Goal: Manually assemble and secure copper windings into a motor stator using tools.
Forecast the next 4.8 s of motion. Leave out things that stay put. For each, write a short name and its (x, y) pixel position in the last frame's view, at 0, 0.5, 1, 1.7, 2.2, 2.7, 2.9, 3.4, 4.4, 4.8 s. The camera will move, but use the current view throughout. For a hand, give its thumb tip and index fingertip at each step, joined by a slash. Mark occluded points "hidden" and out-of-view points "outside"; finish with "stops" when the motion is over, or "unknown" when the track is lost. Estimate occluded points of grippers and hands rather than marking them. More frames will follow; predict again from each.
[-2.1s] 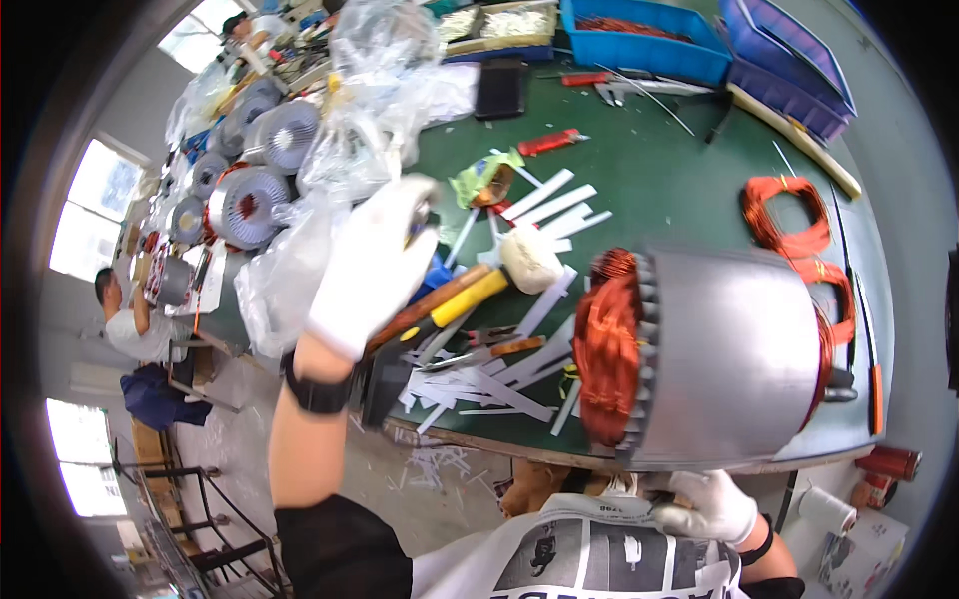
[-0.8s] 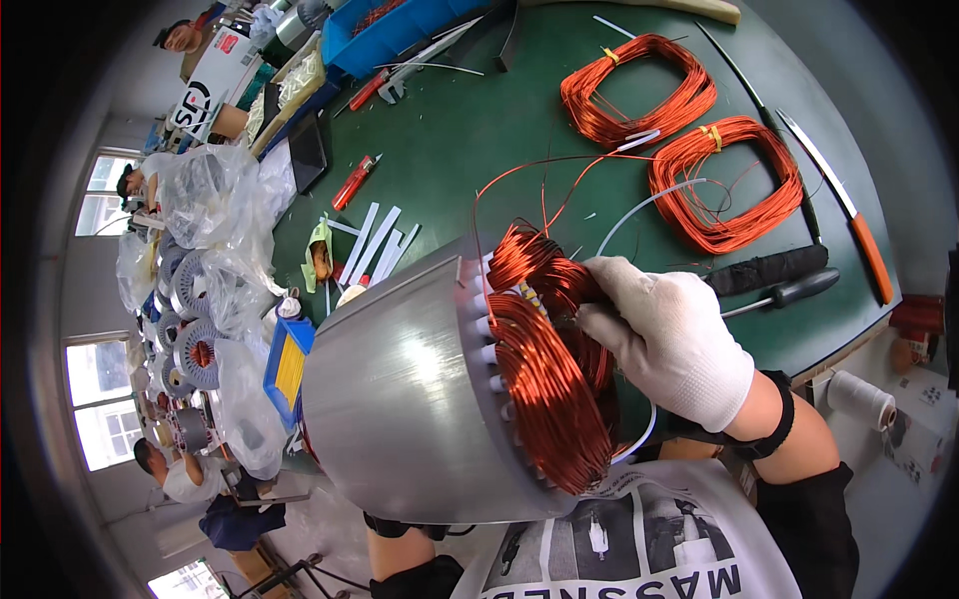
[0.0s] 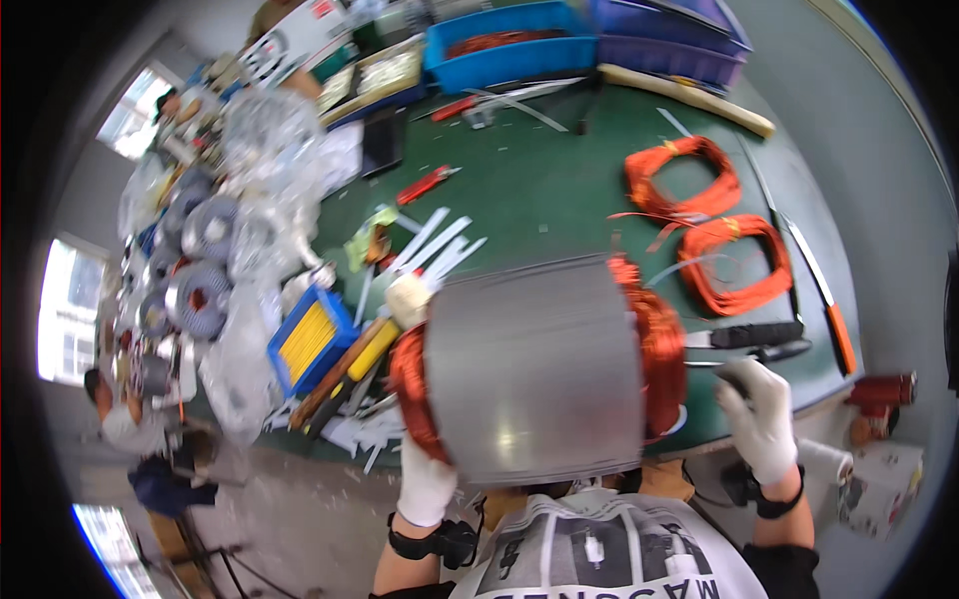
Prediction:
steel motor stator with copper windings: (535, 368) (587, 353) (607, 356) stops
white mallet with yellow handle: (381, 338) (381, 338) (381, 338) (426, 353) (703, 522) (599, 453) (807, 580) (650, 441) (789, 379) (753, 381)
brown wooden stick: (336, 374) (336, 374) (336, 374) (353, 360) (479, 484) (490, 459) (519, 465) (521, 494) (414, 394) (405, 392)
left hand: (461, 436)/(456, 407) (565, 469)/(549, 456) (355, 419)/(344, 403) (323, 408)/(311, 390) (459, 537)/(449, 514) (482, 498)/(466, 492) (496, 505)/(492, 504) (511, 513)/(510, 513) (433, 448)/(434, 450) (430, 441)/(426, 442)
right hand: (717, 389)/(719, 370) (727, 460)/(722, 463) (562, 505)/(559, 497) (424, 453)/(424, 437) (651, 578)/(649, 527) (640, 503)/(646, 492) (680, 559)/(691, 533) (668, 495)/(684, 480) (740, 416)/(730, 415) (712, 419)/(711, 414)

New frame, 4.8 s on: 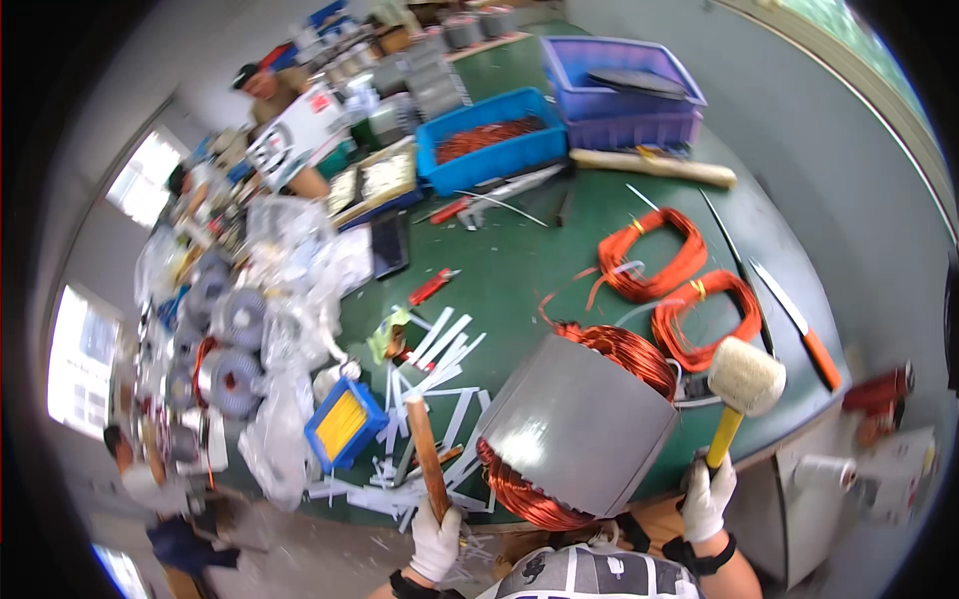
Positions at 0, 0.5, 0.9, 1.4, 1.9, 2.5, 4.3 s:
white mallet with yellow handle: (730, 422) (728, 389) (754, 394) (766, 539) (631, 536) hidden (636, 527)
brown wooden stick: (429, 467) (428, 466) (470, 505) (529, 539) (538, 546) (525, 535) (480, 514)
left hand: (453, 506)/(450, 507) (457, 503)/(453, 502) (488, 552)/(480, 537) (520, 571)/(531, 566) (530, 571)/(546, 570) (520, 562)/(536, 568) (475, 549)/(472, 558)
right hand: (697, 461)/(696, 457) (700, 446)/(695, 449) (710, 452)/(708, 448) (716, 584)/(715, 549) (663, 574)/(671, 566) outside (631, 555)/(636, 543)

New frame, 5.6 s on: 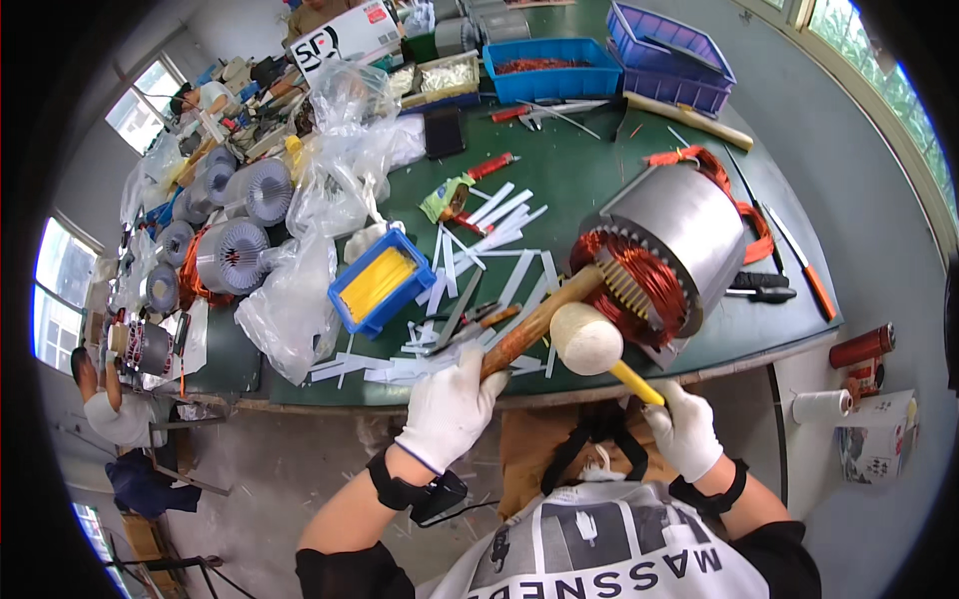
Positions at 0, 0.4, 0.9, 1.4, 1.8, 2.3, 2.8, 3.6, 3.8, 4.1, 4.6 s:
steel motor stator with copper windings: (659, 255) (659, 255) (659, 255) (659, 255) (649, 243) (605, 225) stops
white mallet with yellow handle: (622, 371) (566, 424) (611, 364) (705, 418) (799, 336) (776, 314) (819, 218) (742, 243) (882, 186) (761, 217) (774, 237)
brown wooden stick: (518, 338) (419, 363) (432, 364) (646, 350) (745, 297) (714, 323) (691, 324) (711, 307) (706, 305) (709, 297) (701, 326)
metal stator stand: (665, 353) (665, 353) (665, 353) (665, 353) (682, 317) (605, 322) stops
left hand: (501, 376)/(477, 364) (443, 394)/(453, 398) (444, 387)/(466, 383) (678, 422)/(683, 393) (652, 358)/(662, 320) (680, 380)/(683, 363) (753, 354)/(749, 350) (773, 335)/(769, 330) (767, 338)/(763, 332) (772, 336)/(764, 330) (764, 360)/(761, 353)
right hand: (641, 403)/(659, 399) (616, 443)/(629, 429) (639, 401)/(654, 389) (692, 432)/(692, 402) (773, 376)/(762, 363) (768, 376)/(752, 368) (842, 272)/(836, 252) (797, 254)/(804, 246) (829, 209)/(832, 208) (804, 225)/(811, 221) (788, 265)/(797, 255)

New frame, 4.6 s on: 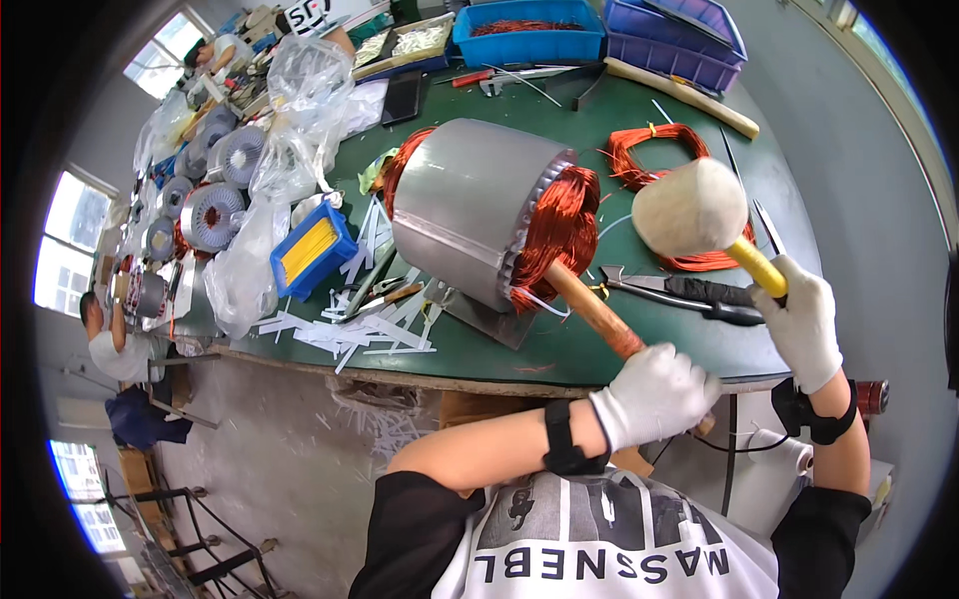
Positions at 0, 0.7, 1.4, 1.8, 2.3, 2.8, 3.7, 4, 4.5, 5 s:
steel motor stator with copper windings: (489, 214) (489, 214) (489, 214) (489, 214) (489, 214) (489, 214) (506, 206) (491, 216) stops
white mallet with yellow handle: (740, 252) (727, 277) (800, 201) (738, 269) (669, 307) (682, 258) (678, 257) (684, 243) (884, 206) (835, 248)
brown wooden stick: (623, 341) (621, 351) (612, 349) (637, 340) (629, 335) (657, 347) (656, 358) (650, 342) (624, 315) (638, 294)
left hand: (696, 400)/(691, 391) (690, 412)/(686, 404) (682, 392)/(680, 386) (708, 382)/(703, 382) (700, 385)/(695, 378) (670, 439)/(693, 413) (536, 309)/(512, 225) (697, 426)/(689, 413) (697, 377)/(691, 366) (713, 343)/(704, 338)
right hand: (753, 292)/(769, 280) (772, 315)/(780, 307) (787, 264)/(795, 253) (742, 314)/(751, 303) (743, 307)/(740, 294) (671, 356)/(651, 317) (663, 355)/(645, 321) (674, 331)/(677, 315) (795, 256)/(799, 246) (774, 250)/(769, 244)

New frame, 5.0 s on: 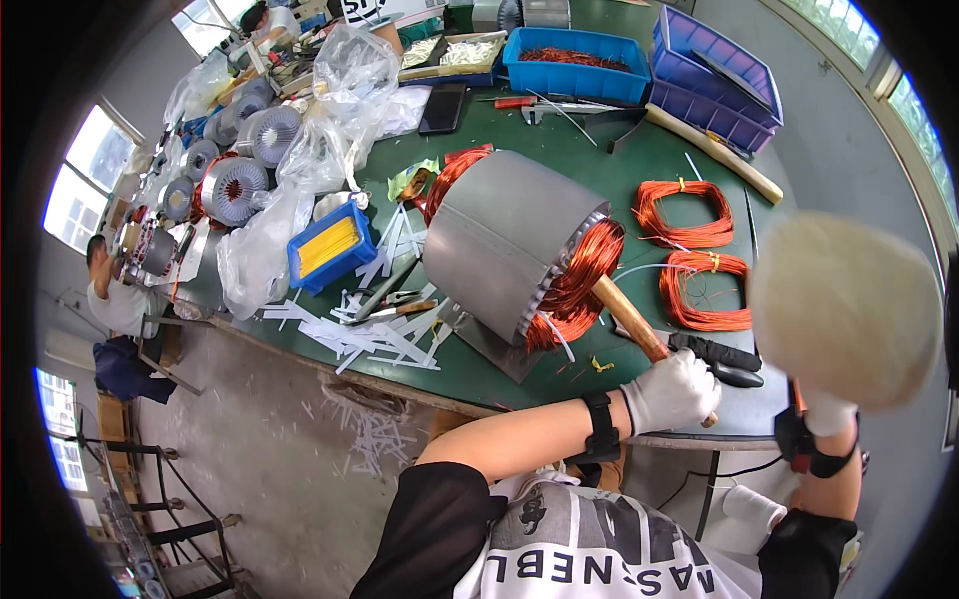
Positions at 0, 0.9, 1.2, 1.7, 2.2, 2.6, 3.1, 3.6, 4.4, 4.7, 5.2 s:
steel motor stator with copper windings: (520, 249) (520, 249) (520, 249) (520, 249) (520, 249) (520, 249) (516, 252) (510, 276) (524, 275) (524, 275) (610, 292)
white mallet with yellow handle: (842, 329) (853, 388) (730, 300) (771, 268) (740, 317) (808, 291) (741, 354) (653, 359) (687, 406) (362, 297) (401, 306)
brown wooden stick: (650, 341) (667, 343) (647, 355) (623, 382) (685, 415) (780, 356) (771, 329) stops
metal stator stand: (498, 353) (498, 353) (498, 353) (498, 353) (498, 353) (498, 353) (547, 370) (525, 387) (495, 382) (469, 377) (558, 392)
left hand: (712, 399)/(704, 393) (699, 402)/(690, 397) (694, 418)/(687, 411) (682, 438)/(688, 427) (685, 506)/(718, 499) (489, 371)/(486, 348) (533, 388)/(535, 344) (436, 307)/(452, 294) (520, 384)/(518, 347) (391, 310)/(430, 295) (426, 308)/(444, 320)
right hand: (787, 323)/(783, 317) (776, 336)/(780, 320) (782, 320)/(783, 311) (751, 344)/(763, 339) (693, 406)/(681, 376) (788, 334)/(789, 336) (715, 412)/(716, 397) (643, 409)/(643, 385) (643, 438)/(679, 389) (617, 388)/(604, 350) (679, 311)/(671, 294)

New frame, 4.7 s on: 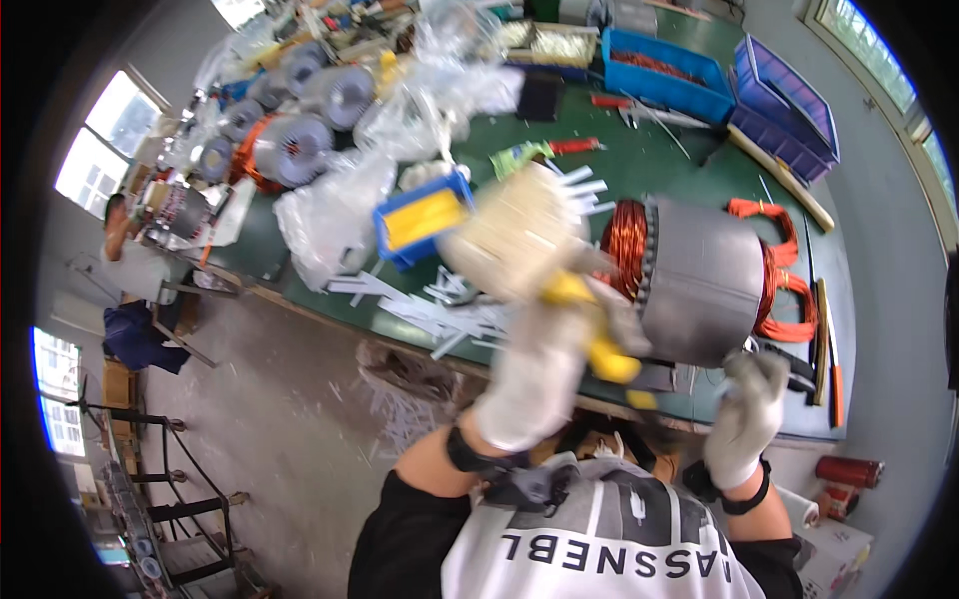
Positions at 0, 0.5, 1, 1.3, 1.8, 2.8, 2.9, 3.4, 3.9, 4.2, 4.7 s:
steel motor stator with copper windings: (692, 279) (703, 304) (690, 286) stops
white mallet with yellow handle: (563, 292) (525, 299) (525, 263) (790, 316) (836, 339) stops
green snack packet: (520, 156) (520, 156) (520, 156) (520, 156) (520, 156) (520, 156) (520, 156) (523, 154) (510, 199) (609, 367) (709, 488)
left hand: (577, 308)/(597, 295) (542, 305)/(554, 318) (500, 260)/(539, 230) (677, 316)/(657, 256) (591, 284)/(590, 271) (574, 224)/(571, 217) (527, 199)/(522, 195) (494, 171)/(497, 165) (441, 214)/(441, 207) (506, 345)/(507, 332) (597, 573)/(584, 579)
right hand: (730, 390)/(729, 357) (761, 326)/(749, 311) (711, 424)/(734, 381) (745, 405)/(772, 360) (828, 382)/(838, 361) (752, 322)/(744, 309) (739, 369)/(735, 356) (703, 400)/(704, 393) (674, 431)/(678, 417) (628, 438)/(663, 348) (709, 528)/(694, 505)

